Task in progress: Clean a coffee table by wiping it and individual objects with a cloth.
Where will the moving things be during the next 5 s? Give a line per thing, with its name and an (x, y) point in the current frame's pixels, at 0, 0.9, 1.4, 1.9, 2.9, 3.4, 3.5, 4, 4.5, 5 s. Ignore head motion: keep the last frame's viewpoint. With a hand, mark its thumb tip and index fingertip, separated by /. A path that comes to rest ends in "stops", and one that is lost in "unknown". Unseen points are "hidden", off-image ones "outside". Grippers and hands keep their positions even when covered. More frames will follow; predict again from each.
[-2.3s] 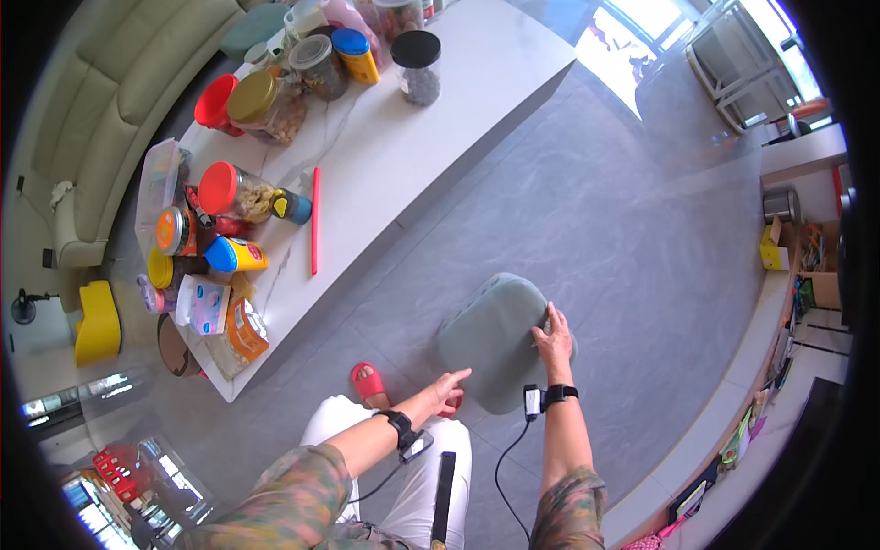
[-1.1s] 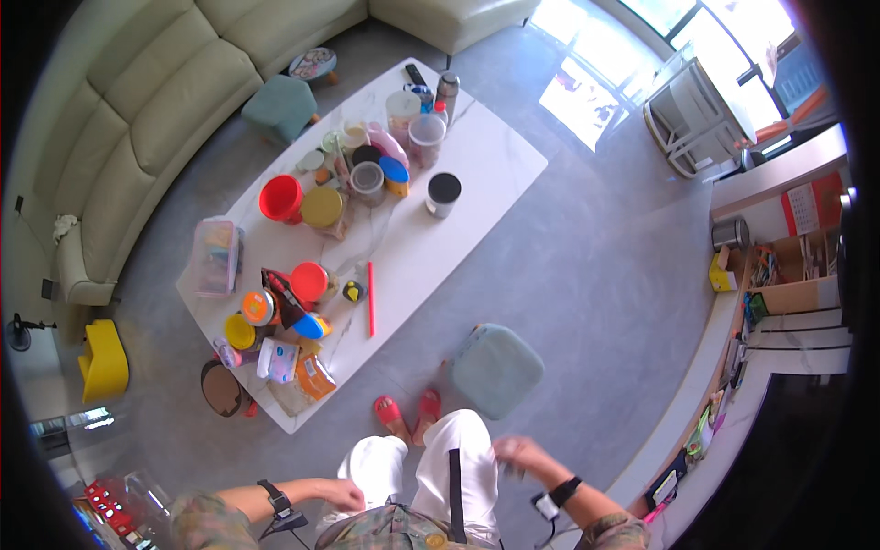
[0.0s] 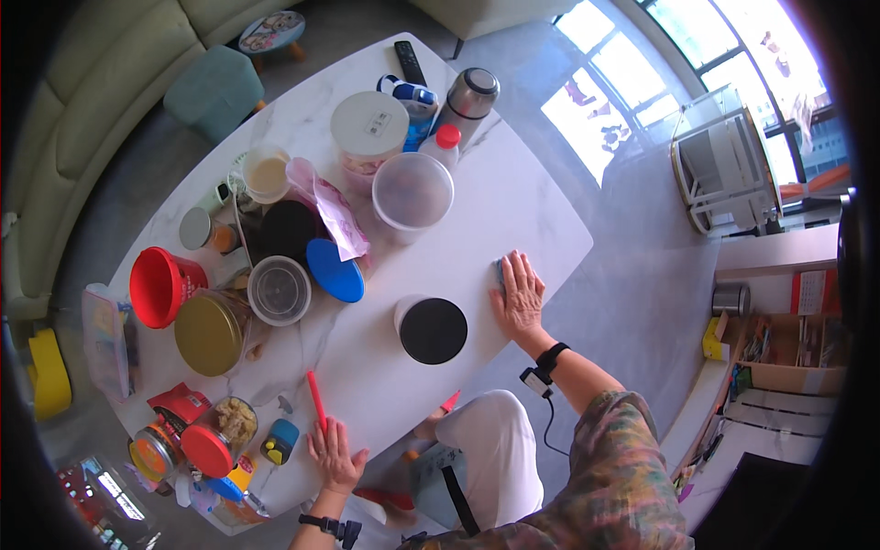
blue-gray cleaning cloth: (507, 272) (501, 262) (504, 254) (499, 253) (497, 171) (467, 165) (447, 193) (512, 266) (504, 152) (543, 190)
left hand: (365, 448)/(337, 422) (359, 440)/(333, 414) (355, 429)/(334, 408) (352, 430)/(332, 410) (359, 398)/(322, 392) (364, 401)/(324, 394) (361, 401)/(322, 394) stops
right hand: (495, 290)/(506, 257) (490, 280)/(501, 249) (488, 278)/(493, 242) (483, 276)/(490, 240) (493, 190)/(489, 165) (461, 183)/(465, 157) (443, 219)/(440, 189) (513, 287)/(502, 268) (474, 176)/(481, 143) (521, 206)/(538, 177)

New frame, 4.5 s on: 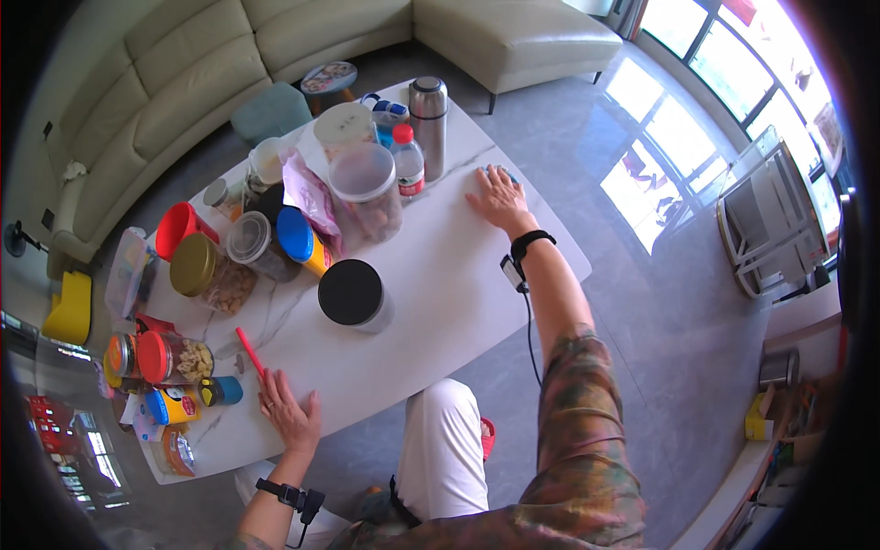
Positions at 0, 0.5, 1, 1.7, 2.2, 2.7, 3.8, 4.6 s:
blue-gray cleaning cloth: (500, 177) (540, 216) (446, 315) (524, 257) (553, 274) (441, 302) (424, 278) (332, 295)
clear jar with black lid: (355, 296) (355, 296) (355, 296) (355, 296) (355, 296) (355, 296) (388, 246) (353, 241)
right hand: (468, 199)/(479, 170) (515, 231)/(537, 204) (431, 348)/(425, 318) (494, 280)/(506, 245) (536, 292)/(543, 264) (451, 314)/(438, 292) (431, 284)/(414, 275) (345, 316)/(322, 300)

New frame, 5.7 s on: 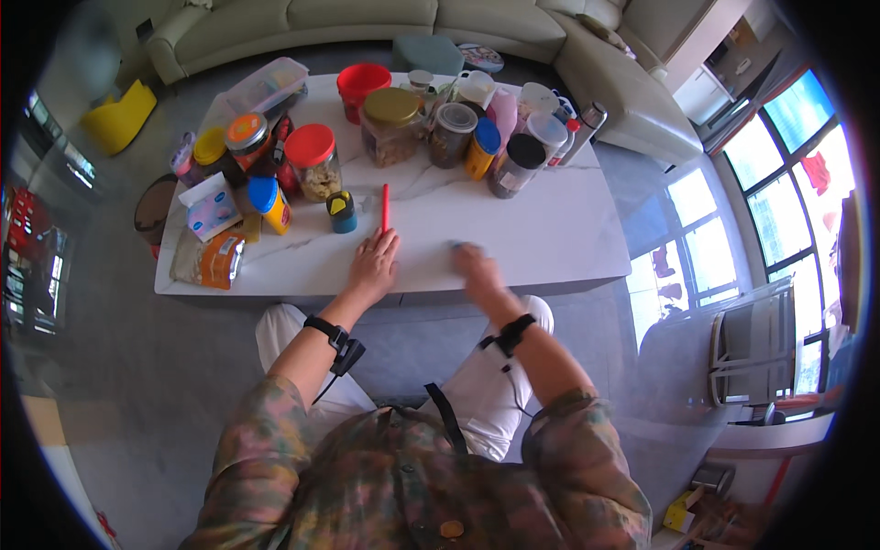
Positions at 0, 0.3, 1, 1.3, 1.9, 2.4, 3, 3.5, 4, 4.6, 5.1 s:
blue-gray cleaning cloth: (462, 250) (468, 265) (470, 259) (449, 256) (420, 221) (487, 218) (393, 187) (445, 201) (386, 180) (388, 209) (461, 209)
long red stick: (385, 214) (385, 214) (385, 214) (385, 214) (379, 223) (384, 241) (376, 244) stops
right hand: (469, 268)/(463, 252) (466, 284)/(465, 267) (463, 274)/(464, 257) (452, 282)/(443, 254) (419, 243)/(415, 219) (475, 236)/(474, 213) (402, 207)/(383, 191) (453, 220)/(434, 204) (395, 199)/(373, 183) (385, 223)/(365, 210) (455, 219)/(451, 201)

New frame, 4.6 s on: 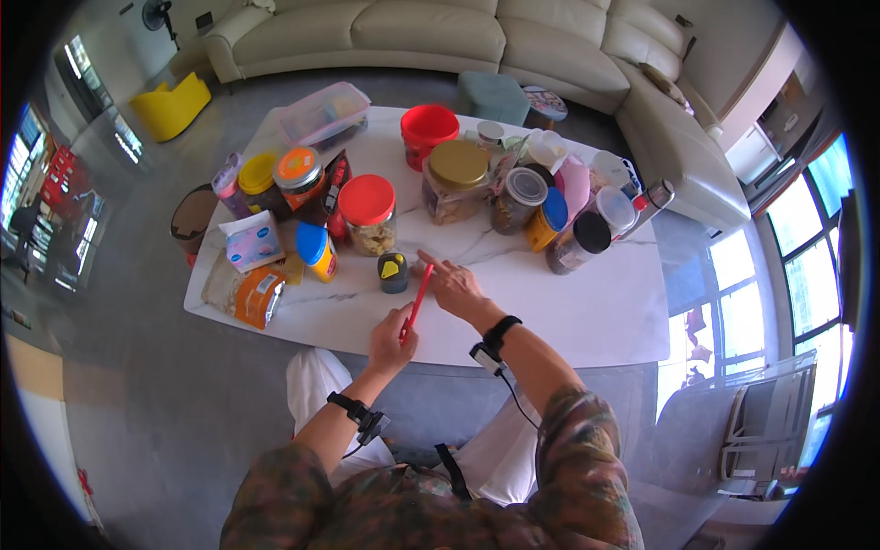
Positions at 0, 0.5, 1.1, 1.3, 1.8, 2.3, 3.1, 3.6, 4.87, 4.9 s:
blue-gray cleaning cloth: (440, 271) (515, 280) (427, 234) (431, 265) (452, 274) stops
long red stick: (417, 301) (419, 304) (416, 301) (414, 332) (413, 374) (414, 358) (401, 342) (628, 293) (609, 269) (609, 269)
left hand: (411, 327)/(414, 305) (413, 325)/(415, 304) (410, 327)/(411, 306) (408, 329)/(410, 307) (432, 323)/(429, 311) (428, 333)/(421, 325) (388, 323)/(384, 318) (392, 327)/(390, 308) (386, 310)/(372, 294) (386, 304)/(370, 286)
right hand: (435, 284)/(416, 268) (507, 289)/(505, 270) (429, 256)/(414, 233) (436, 287)/(417, 265) (433, 299)/(431, 269) (453, 299)/(435, 273) (434, 369)/(432, 371) (626, 322)/(618, 322) (508, 291)/(504, 271) (482, 291)/(480, 269)

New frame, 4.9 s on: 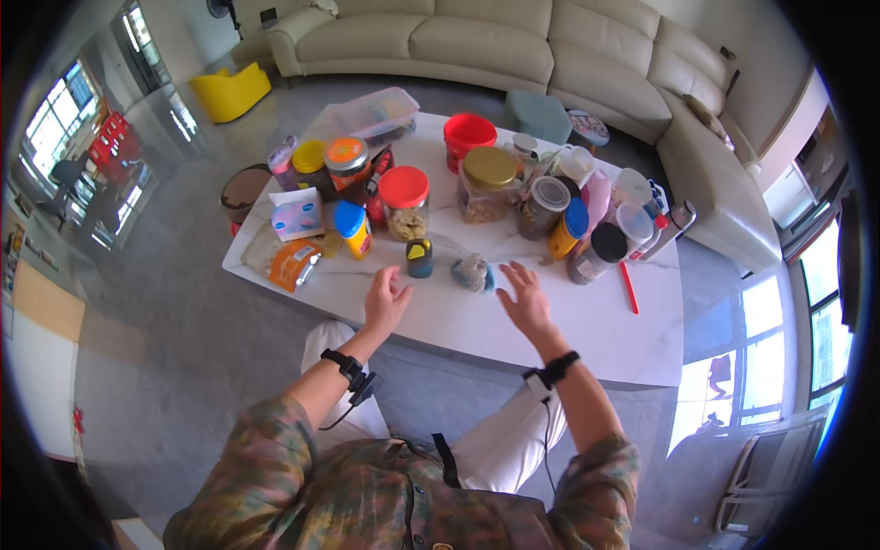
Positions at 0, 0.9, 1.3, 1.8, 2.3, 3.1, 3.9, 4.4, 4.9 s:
blue-gray cleaning cloth: (473, 274) (513, 297) (501, 298) (506, 296) (506, 296) (503, 301) (432, 258) (426, 250) (463, 252)
small teal bottle with yellow and black cap: (419, 258) (503, 266) (561, 267) stops
clear snack jar with red lid: (406, 203) (406, 203) (406, 203) (406, 203) (409, 206) (446, 260) (439, 257) (436, 261) (446, 257)
left hand: (411, 290)/(398, 270) (505, 280)/(495, 246) (562, 282)/(559, 252) (503, 232)/(506, 213) (411, 219)/(411, 165) (445, 284)/(444, 208) (449, 279)/(431, 224) (452, 282)/(436, 228) (458, 282)/(444, 228)
right hand: (502, 289)/(502, 267) (496, 307)/(504, 289) (484, 318)/(492, 296) (489, 312)/(504, 288) (488, 311)/(504, 287) (499, 310)/(500, 294) (443, 262)/(433, 251) (431, 251)/(427, 244) (457, 258)/(463, 254)

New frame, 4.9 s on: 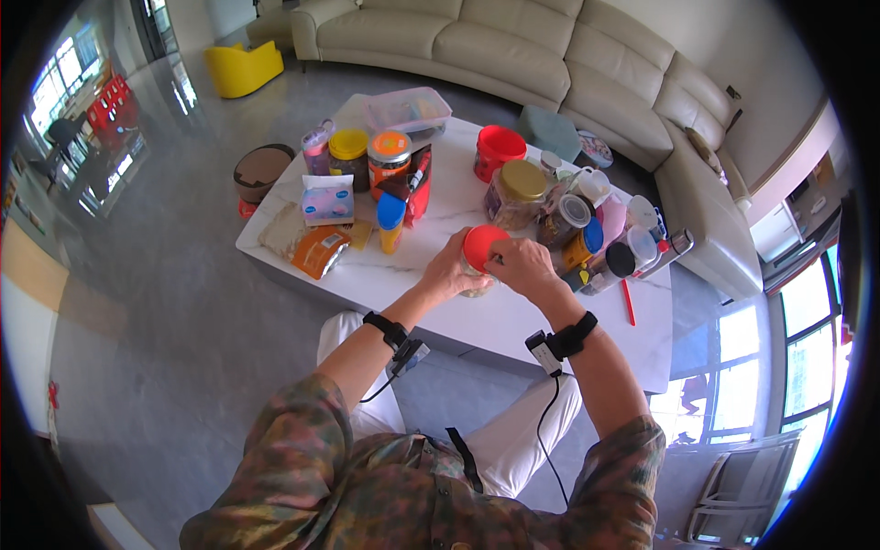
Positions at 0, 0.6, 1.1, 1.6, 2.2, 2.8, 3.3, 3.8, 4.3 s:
blue-gray cleaning cloth: (499, 257) (492, 259) (502, 263) (509, 237) (499, 329) (506, 298) (482, 318) (493, 303) (492, 300)
clear snack jar with red lid: (480, 260) (481, 261) (484, 261) (486, 262) (479, 263) (486, 283) (488, 264) (540, 245) (550, 246)
left hand: (489, 284)/(479, 233) (489, 285)/(472, 229) (503, 280)/(480, 214) (497, 282)/(486, 228) (492, 279)/(483, 221) (486, 301)/(486, 230) (492, 278)/(483, 211) (551, 261)/(557, 213) (563, 258)/(568, 217)
right hand: (493, 262)/(496, 258) (485, 261)/(489, 254) (496, 266)/(499, 258) (506, 238)/(507, 233) (512, 320)/(513, 317) (508, 283)/(501, 285) (503, 299)/(480, 296) (486, 310)/(498, 291) (483, 312)/(494, 291)

